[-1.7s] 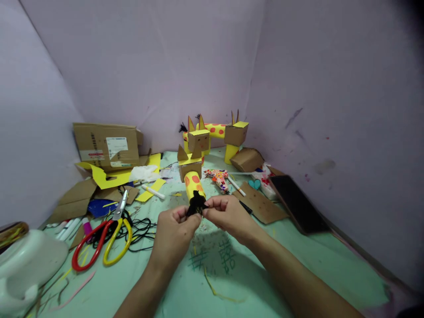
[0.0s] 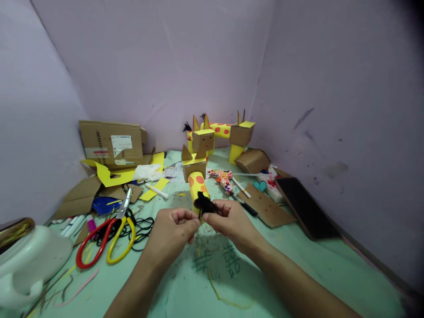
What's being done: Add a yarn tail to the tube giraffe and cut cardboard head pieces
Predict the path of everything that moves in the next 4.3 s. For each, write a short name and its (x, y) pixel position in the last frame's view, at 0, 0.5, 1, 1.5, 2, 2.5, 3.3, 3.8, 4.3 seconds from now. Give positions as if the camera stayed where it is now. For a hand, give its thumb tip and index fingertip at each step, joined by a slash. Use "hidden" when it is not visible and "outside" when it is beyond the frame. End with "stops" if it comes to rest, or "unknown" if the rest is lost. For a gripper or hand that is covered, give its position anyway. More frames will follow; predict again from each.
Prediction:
left hand: (202, 222)/(200, 224) (199, 221)/(198, 221) (199, 220)/(199, 223) (197, 221)/(198, 224) (182, 210)/(181, 214) (200, 217)/(198, 221) (198, 223)/(199, 222) (197, 220)/(199, 226) (199, 216)/(205, 215)

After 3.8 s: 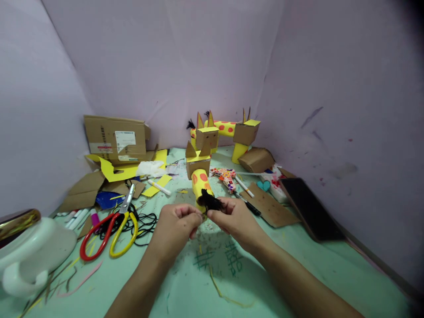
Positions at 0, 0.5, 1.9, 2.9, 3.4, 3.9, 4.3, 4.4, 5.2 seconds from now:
left hand: (200, 217)/(202, 223) (203, 213)/(208, 212) (193, 205)/(197, 209) (207, 202)/(205, 210) (208, 208)/(207, 212) (208, 212)/(205, 220) (213, 206)/(209, 206) (210, 206)/(208, 208) (214, 206)/(211, 206)
right hand: (207, 214)/(211, 216) (206, 214)/(209, 217) (208, 207)/(213, 212) (208, 204)/(210, 211) (206, 221)/(210, 224) (211, 207)/(212, 208) stops

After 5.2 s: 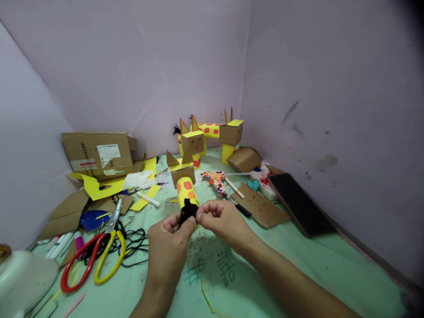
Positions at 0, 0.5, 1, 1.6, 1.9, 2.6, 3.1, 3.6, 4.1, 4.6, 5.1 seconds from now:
left hand: (198, 217)/(196, 217) (191, 216)/(192, 221) (195, 217)/(194, 218) (194, 219)/(192, 227) (193, 222)/(190, 232) (195, 231)/(187, 253) (191, 221)/(193, 223) (171, 227)/(181, 225) (191, 218)/(194, 233) (191, 225)/(191, 231) (171, 233)/(184, 234)
right hand: (198, 220)/(197, 220) (204, 206)/(205, 209) (215, 190)/(215, 201) (207, 195)/(206, 209) (190, 219)/(191, 219) (191, 222)/(194, 227) (191, 230)/(200, 240) (214, 194)/(215, 196) (193, 231)/(193, 237) (208, 199)/(208, 201) (211, 238)/(215, 243)

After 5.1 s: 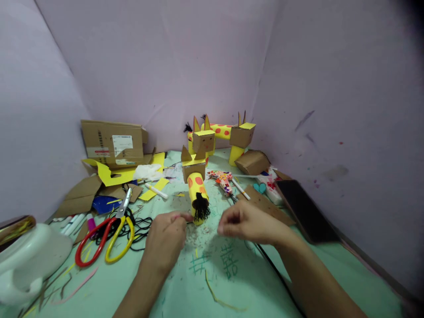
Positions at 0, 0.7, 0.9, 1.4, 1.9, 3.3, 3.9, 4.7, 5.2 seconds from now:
yellow spotted tube giraffe with black yarn tail: (195, 183) (195, 183) (195, 183) (195, 183) (195, 183) hidden (191, 166) (181, 140) (179, 147)
left hand: (182, 222)/(193, 225) (199, 227)/(200, 235) (189, 206)/(192, 212) (203, 234)/(203, 245) (171, 213)/(167, 213) unknown
right hand: (220, 232)/(223, 236) (214, 229)/(218, 237) (217, 198)/(216, 204) (214, 228)/(216, 234) (222, 192)/(225, 202) (209, 191)/(204, 179) (199, 199)/(199, 183) (177, 156)/(182, 153) (175, 164)/(181, 160)

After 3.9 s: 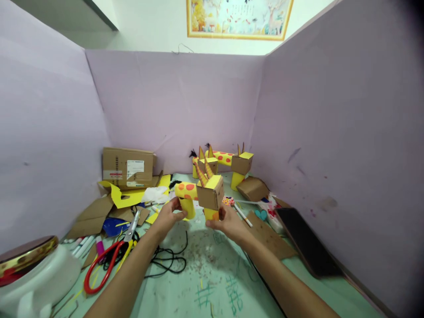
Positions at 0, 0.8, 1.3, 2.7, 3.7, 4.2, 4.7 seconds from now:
yellow spotted tube giraffe with black yarn tail: (198, 193) (187, 165) (184, 170) stops
left hand: (187, 212)/(189, 199) (174, 248)/(182, 236) (175, 253)/(184, 241) (175, 251)/(184, 242) (179, 253)/(187, 246) stops
right hand: (205, 225)/(205, 209) (184, 180)/(188, 177) (181, 187)/(186, 183) (183, 180)/(186, 178) (181, 177)/(185, 173) (184, 177)/(186, 176) (185, 177)/(187, 175)

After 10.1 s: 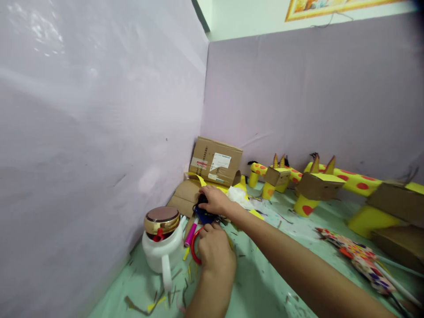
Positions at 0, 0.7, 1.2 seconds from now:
loose bundle of black yarn: (203, 204) (207, 212) (207, 212)
right hand: (201, 205)/(200, 193) (197, 189)/(199, 189) (193, 187)/(193, 189)

